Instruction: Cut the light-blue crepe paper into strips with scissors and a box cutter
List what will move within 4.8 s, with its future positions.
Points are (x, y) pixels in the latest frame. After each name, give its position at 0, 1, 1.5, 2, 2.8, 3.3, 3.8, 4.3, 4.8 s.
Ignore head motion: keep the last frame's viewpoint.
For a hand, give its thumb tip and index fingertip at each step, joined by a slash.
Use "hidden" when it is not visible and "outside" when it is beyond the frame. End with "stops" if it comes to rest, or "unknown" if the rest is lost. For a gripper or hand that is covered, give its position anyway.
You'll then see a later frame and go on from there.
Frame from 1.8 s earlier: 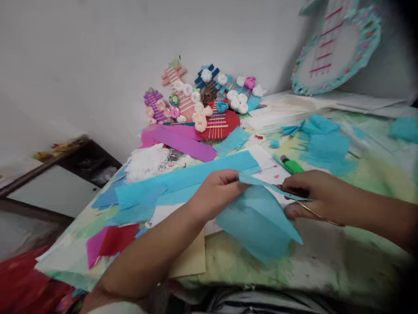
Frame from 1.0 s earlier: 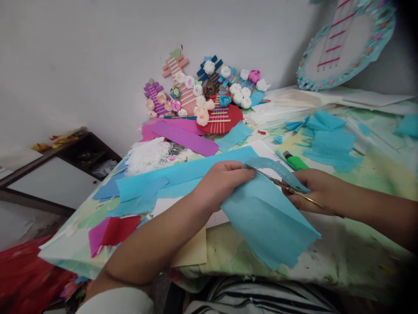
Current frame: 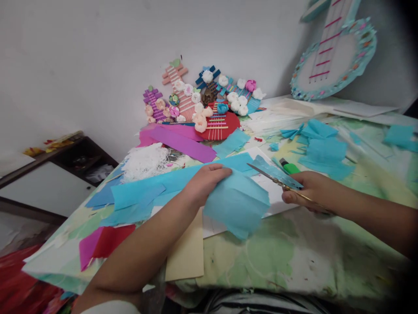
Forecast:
gold-handled scissors: (285, 186) (317, 180) (355, 172) outside (213, 174) (239, 125) (333, 129) (324, 136) (317, 141)
light-blue crepe paper piece: (236, 202) (223, 202) (223, 202) (223, 202) (221, 196) (224, 142) (234, 146) stops
narrow light-blue crepe paper scrap: (276, 173) (282, 145) (336, 132) hidden hidden hidden hidden hidden hidden
left hand: (235, 170)/(229, 175) (276, 141)/(275, 148) (342, 137)/(330, 134) (204, 177)/(196, 167) (219, 223)/(216, 201) (216, 228)/(215, 207) (213, 225)/(215, 210) (211, 220)/(216, 213) (213, 222)/(217, 213)
right hand: (273, 198)/(292, 199) (313, 196)/(332, 191) unknown

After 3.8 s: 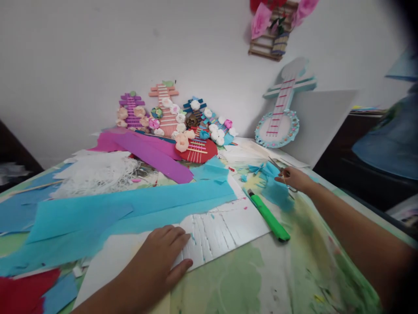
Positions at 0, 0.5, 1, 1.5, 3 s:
gold-handled scissors: (282, 173) (276, 176) (272, 179) (265, 133) (214, 153)
bunch of light-blue crepe paper squares: (279, 192) (279, 192) (275, 192) (255, 148) (212, 170)
right hand: (274, 181)/(281, 180) (273, 183)/(277, 181) (271, 181)/(272, 183) (257, 140)/(260, 139) (208, 158)/(212, 157)

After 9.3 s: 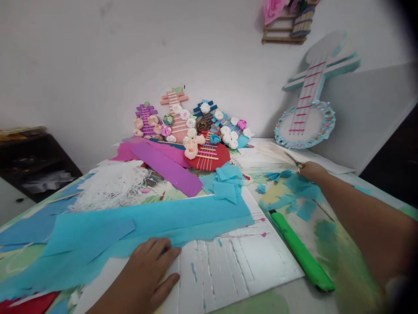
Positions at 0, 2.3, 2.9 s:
gold-handled scissors: (299, 165) (235, 249) (194, 222)
beige card sheet: hidden outside (44, 269)
left hand: (175, 273)/(180, 254) outside (28, 286)/(64, 241)
right hand: (295, 168)/(297, 166) (222, 269)/(237, 251) (194, 236)/(200, 226)

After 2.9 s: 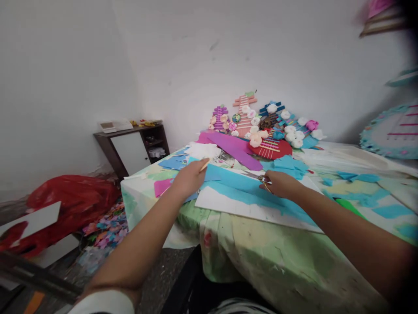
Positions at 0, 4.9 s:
gold-handled scissors: (263, 180) (401, 74)
long light-blue crepe paper sheet: (245, 188) (299, 98)
left hand: (204, 166)/(209, 159) (297, 67)/(301, 67)
right hand: (263, 187)/(266, 184) (359, 91)/(350, 104)

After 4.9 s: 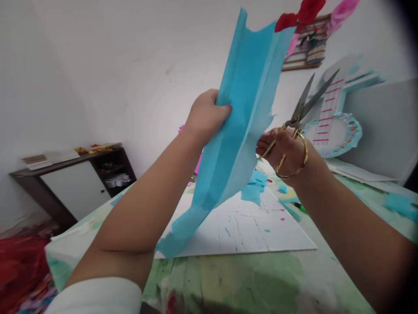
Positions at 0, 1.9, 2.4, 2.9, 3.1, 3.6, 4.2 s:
gold-handled scissors: (295, 122) (266, 180) (285, 182) outside outside outside outside
long light-blue crepe paper sheet: (236, 131) (257, 225) (258, 236) (258, 264) (257, 260) (260, 268) (268, 275)
left hand: (226, 107)/(230, 106) (236, 172)/(236, 170) (236, 208)/(235, 192) outside outside outside outside
right hand: (271, 134)/(271, 141) (255, 183)/(256, 181) (276, 183)/(279, 191) outside outside unknown

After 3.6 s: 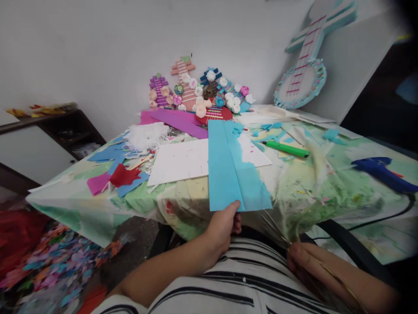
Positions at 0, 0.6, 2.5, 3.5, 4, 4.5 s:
gold-handled scissors: (289, 244) (276, 231) hidden (282, 227) stops
long light-blue crepe paper sheet: (232, 168) (236, 168) (244, 169) stops
left hand: (241, 198)/(239, 213) (256, 205)/(250, 217) (273, 206)/(270, 212) (271, 205)/(270, 220) stops
right hand: (289, 245)/(294, 272) (277, 227)/(285, 266) unknown

